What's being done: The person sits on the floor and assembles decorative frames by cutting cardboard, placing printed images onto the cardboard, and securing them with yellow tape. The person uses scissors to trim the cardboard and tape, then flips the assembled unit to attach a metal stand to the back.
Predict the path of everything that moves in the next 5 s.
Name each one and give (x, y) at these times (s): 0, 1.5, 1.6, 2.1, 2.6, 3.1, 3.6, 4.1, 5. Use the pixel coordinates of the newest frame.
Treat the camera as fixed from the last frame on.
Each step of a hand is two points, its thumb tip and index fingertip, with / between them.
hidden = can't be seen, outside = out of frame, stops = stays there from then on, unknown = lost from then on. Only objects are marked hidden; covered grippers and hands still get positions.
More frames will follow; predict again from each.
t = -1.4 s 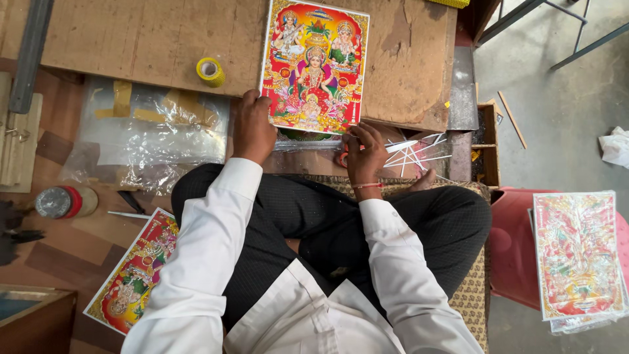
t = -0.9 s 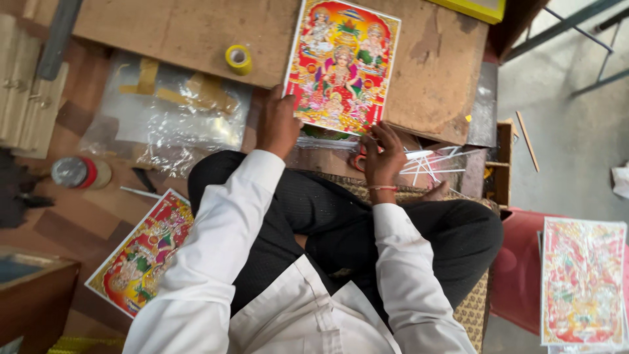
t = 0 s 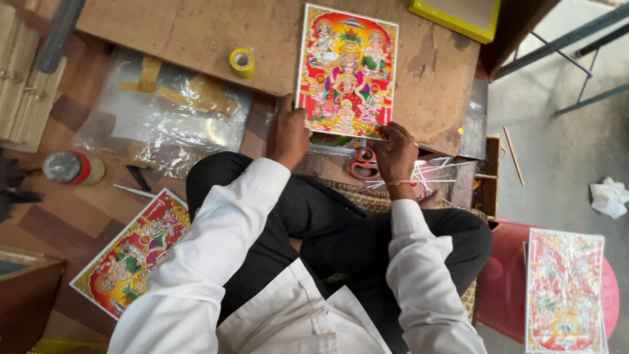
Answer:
red and yellow deity print: (347, 72) (348, 76) (349, 76) (342, 72) (401, 84) (406, 86) stops
brown cardboard backing board: hidden hidden hidden hidden (320, 67) (353, 78) (371, 110) (345, 95) (469, 138)
orange-handled scissors: (369, 165) (369, 165) (369, 165) (369, 165) (369, 165) (369, 165) hidden hidden (504, 282)
left hand: (307, 131)/(305, 119) (295, 120)/(298, 117) (302, 119)/(303, 119) (297, 108)/(298, 112) (296, 103)/(293, 99) (356, 137)/(354, 118) (372, 79)/(374, 19) (325, 49)/(312, 29) (470, 78)/(489, 48)
right hand: (371, 142)/(383, 128) (364, 142)/(381, 126) (364, 141)/(381, 126) (372, 128)/(378, 131) (453, 124)/(452, 124) (372, 112)/(374, 101) (387, 181)/(393, 159) (361, 147)/(371, 160) (467, 290)/(510, 247)

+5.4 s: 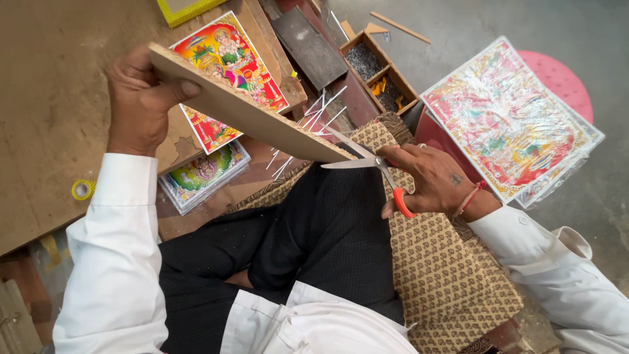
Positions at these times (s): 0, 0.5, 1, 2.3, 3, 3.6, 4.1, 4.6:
brown cardboard backing board: (251, 113) (252, 117) (252, 118) (264, 125) (261, 126) (259, 122) (260, 124) (250, 124)
orange-handled scissors: (379, 163) (385, 172) (370, 160) (369, 142) (351, 140) (329, 139) (296, 113) (311, 108)
left hand: (200, 88)/(187, 60) (207, 91)/(191, 66) (208, 96)/(191, 70) (217, 99)/(198, 84) (223, 103)/(201, 89) (228, 108)/(203, 87) (233, 108)/(206, 90) (234, 111)/(205, 91)
right hand: (383, 215)/(380, 153) (384, 199)/(384, 166) (372, 213)/(372, 152) (364, 197)/(364, 128) (351, 187)/(354, 140) (327, 176)/(325, 128) (311, 180)/(302, 103) (315, 172)/(321, 113)

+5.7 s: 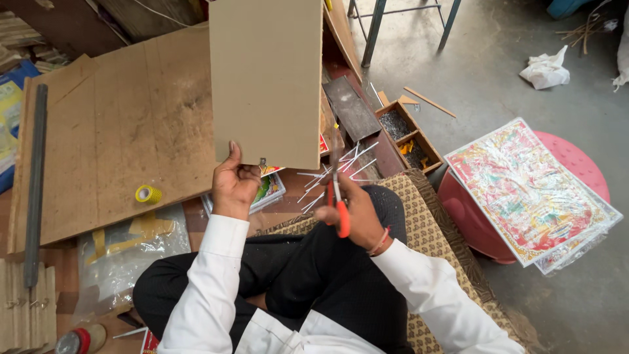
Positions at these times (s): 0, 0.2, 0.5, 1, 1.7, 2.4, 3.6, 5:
brown cardboard backing board: (266, 81) (265, 83) (260, 84) (263, 91) (264, 101) (250, 98) (264, 106) (268, 126)
orange-handled scissors: (336, 179) (325, 188) (324, 191) (333, 182) (346, 177) (327, 209) (336, 161) (334, 152)
left hand: (233, 140)/(236, 138) (235, 151)/(238, 146) (237, 155)/(241, 149) (240, 158)/(245, 151) (240, 162)/(245, 155) (231, 161)/(236, 156) (241, 170)/(244, 163) (235, 183)/(238, 174)
right hand: (317, 213)/(322, 179) (303, 223)/(316, 190) (302, 217)/(311, 194) (308, 224)/(325, 179) (319, 216)/(329, 186) (306, 250)/(321, 195) (305, 207)/(319, 151) (315, 190)/(320, 150)

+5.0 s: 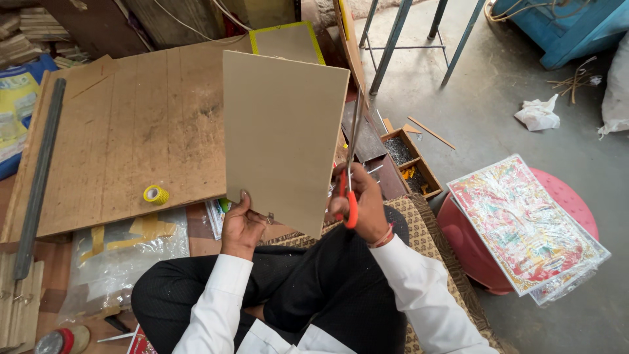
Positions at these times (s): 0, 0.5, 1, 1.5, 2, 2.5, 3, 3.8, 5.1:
brown cardboard backing board: (282, 141) (291, 148) (247, 159) (239, 172) (246, 180) (257, 189) (261, 198) (238, 188) (226, 162)
orange-handled scissors: (350, 169) (347, 166) (368, 190) (344, 216) (341, 210) (337, 216) (326, 205) (413, 205) (391, 338)
left hand: (244, 192)/(247, 183) (246, 195)/(251, 188) (179, 180)/(189, 168) (157, 178)/(167, 168) (165, 178)/(177, 170) (175, 181)/(181, 174) (182, 183)/(188, 180) (162, 192)/(157, 183) (206, 206)/(211, 198)
right hand: (330, 203)/(335, 166) (319, 190)/(327, 166) (355, 237)/(358, 198) (349, 277)/(345, 209) (343, 276)/(339, 208) (326, 258)/(334, 217) (324, 268)/(327, 200) (398, 244)/(417, 212) (273, 161)/(276, 162)

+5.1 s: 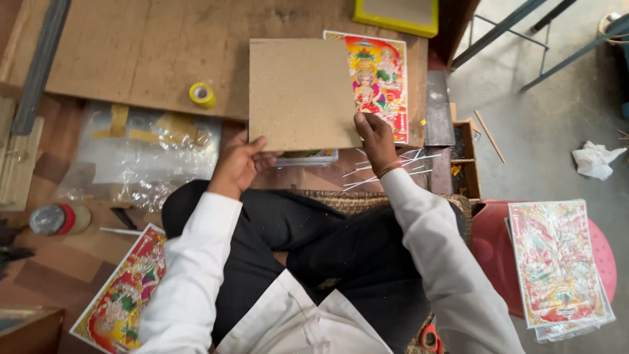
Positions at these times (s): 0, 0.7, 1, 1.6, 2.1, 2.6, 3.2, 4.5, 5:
red and yellow deity print: (371, 87) (391, 68) (348, 46) (307, 94) (308, 93) stops
brown cardboard backing board: (303, 94) (283, 80) (291, 102) (307, 93) hidden hidden hidden hidden hidden
left hand: (265, 136)/(270, 128) (241, 119)/(250, 117) (273, 128)/(270, 127) (281, 151)/(283, 121) (282, 153)/(281, 124) (284, 157)/(279, 120) (284, 155)/(275, 118) (205, 182)/(189, 173) (149, 174)/(141, 144)
right hand: (356, 116)/(353, 115) (428, 107)/(423, 97) (346, 118)/(336, 108) (311, 158)/(312, 144) (341, 154)/(352, 137) (341, 152)/(349, 139) (342, 151)/(348, 140) (344, 149)/(358, 136) (302, 201)/(308, 188)

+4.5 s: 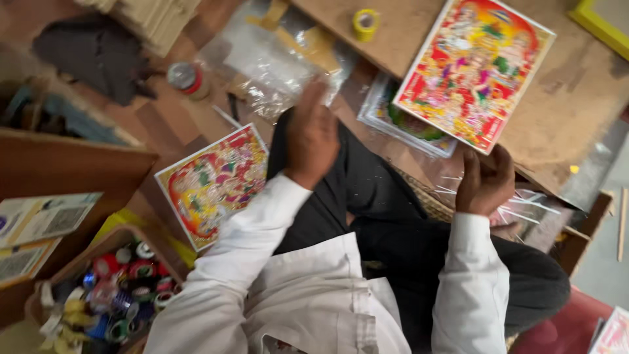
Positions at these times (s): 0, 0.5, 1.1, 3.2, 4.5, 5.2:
clear plastic sheet: (285, 64) (275, 61) (256, 58) (518, 90) (467, 81) (466, 81)
left hand: (328, 114)/(321, 98) (273, 81)/(282, 49) (290, 25)/(296, 2) outside (397, 114)/(407, 90) (398, 115)/(408, 75)
right hand: (468, 154)/(491, 148) (391, 181)/(402, 171) (387, 176)/(395, 170) (547, 162)/(549, 155) (468, 156)/(485, 144) (467, 153)/(486, 147)

